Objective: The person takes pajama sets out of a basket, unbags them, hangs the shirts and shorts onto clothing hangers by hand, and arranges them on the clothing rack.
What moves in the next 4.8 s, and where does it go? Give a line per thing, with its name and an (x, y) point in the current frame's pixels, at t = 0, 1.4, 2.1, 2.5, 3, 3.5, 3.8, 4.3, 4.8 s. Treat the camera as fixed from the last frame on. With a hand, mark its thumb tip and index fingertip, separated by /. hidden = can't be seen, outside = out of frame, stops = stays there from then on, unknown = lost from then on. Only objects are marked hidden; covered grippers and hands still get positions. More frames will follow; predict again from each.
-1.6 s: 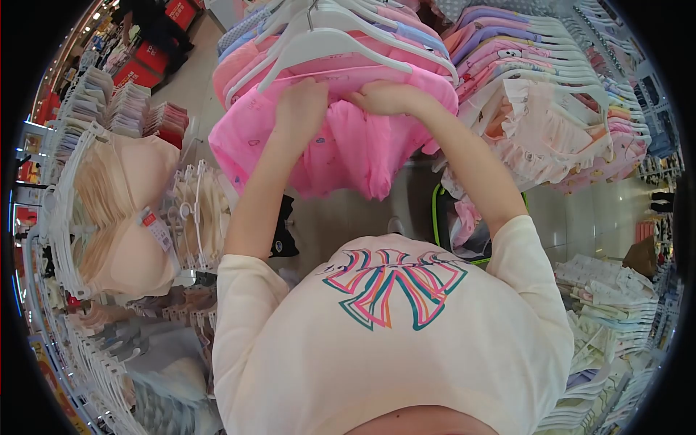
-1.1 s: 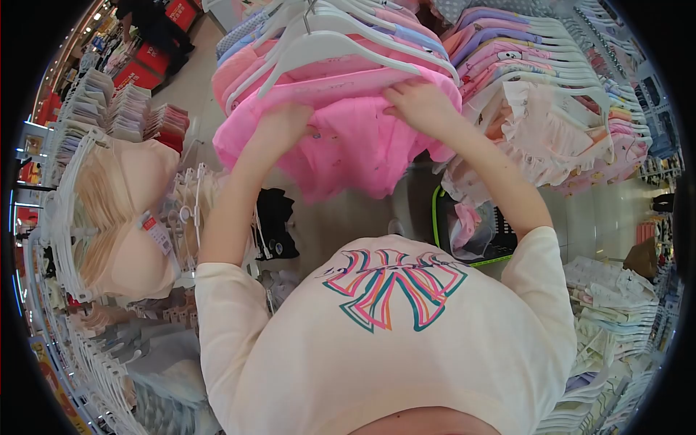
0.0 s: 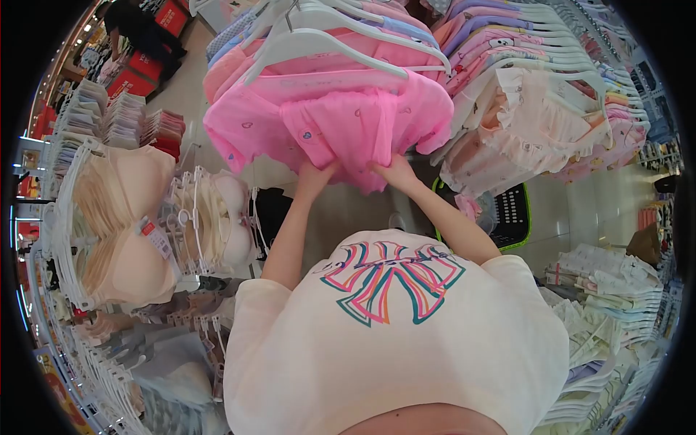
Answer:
pink pajama shirt: (321, 130) (314, 138) (321, 147) (338, 156) (336, 153) (332, 146) stops
pink pajama shorts: (346, 130) (344, 101) (334, 112) (337, 117) (340, 107) (320, 121) (322, 115) (340, 103) (336, 105)
left hand: (339, 161)/(327, 153) (346, 157)/(342, 150) (364, 161)/(356, 148) (329, 155)/(321, 147) (326, 168)/(333, 160) (338, 170)/(336, 163) (326, 144)/(322, 134) (312, 107)/(308, 93) (286, 114)/(283, 107)
right hand: (370, 169)/(375, 159) (354, 109)/(347, 89) (366, 151)/(375, 140) (373, 130)/(392, 127) (322, 132)/(304, 120) (281, 90)/(283, 84) (314, 113)/(316, 103) (381, 104)/(376, 88) (387, 112)/(388, 95)

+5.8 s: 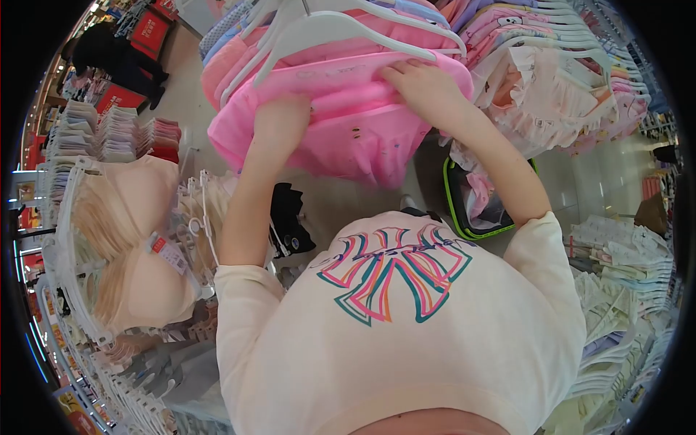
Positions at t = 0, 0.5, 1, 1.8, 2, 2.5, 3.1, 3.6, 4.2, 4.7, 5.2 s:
pink pajama shirt: (343, 130) (343, 121) (332, 122) (353, 121) (357, 124) (358, 131) (360, 119) (353, 121) (351, 121) (345, 124) (361, 120)
pink pajama shorts: (348, 102) (353, 99) (349, 95) (353, 99) (362, 95) (353, 100) (353, 105) (343, 115) (352, 116) (338, 114) (353, 93)
left hand: (312, 114)/(305, 104) (356, 90)/(341, 102) (345, 83)/(337, 88) (361, 116)/(341, 98) (364, 120)/(346, 99) (352, 123)/(337, 102) (357, 151)/(357, 129) (366, 170)/(369, 160) (368, 183)/(376, 165) (352, 170)/(355, 156) (325, 99)/(322, 86)
right hand: (397, 90)/(389, 75) (363, 95)/(359, 82) (354, 88)/(357, 84) (359, 87)/(365, 93) (348, 82)/(352, 86) (343, 92)/(340, 88) (382, 89)/(375, 76) (361, 114)/(330, 110) (383, 143)/(359, 144) (341, 93)/(334, 77) (395, 83)/(390, 77)

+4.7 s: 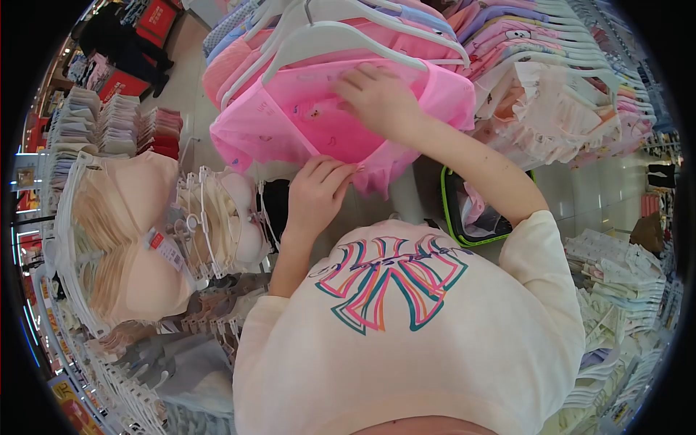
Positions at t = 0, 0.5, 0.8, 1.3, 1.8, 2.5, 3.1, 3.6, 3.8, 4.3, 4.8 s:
pink pajama shirt: (343, 136) (359, 132) (356, 137) (362, 132) (366, 138) (366, 138) (357, 136) (350, 118) (349, 107) (332, 116) (332, 116)
pink pajama shorts: (337, 123) (349, 100) (347, 103) hidden hidden hidden (351, 104) (348, 90) stops
left hand: (347, 179)/(351, 166) (325, 107)/(323, 94) (327, 116)/(318, 108) (333, 83)/(326, 75) (355, 53)/(288, 17) (366, 38)/outside (313, 47)/(297, 19) (363, 131)/(358, 95) (367, 149)/(367, 114) (323, 261)/(320, 266) (343, 253)/(344, 256)
right hand: (341, 102)/(335, 86) (397, 93)/(392, 86) (393, 101)/(385, 91) (412, 149)/(403, 135) (426, 193)/(421, 188) (423, 196)/(418, 192) (404, 104)/(399, 92) (389, 115)/(381, 98) (402, 146)/(396, 133) (456, 244)/(459, 246) (459, 209)/(463, 203)

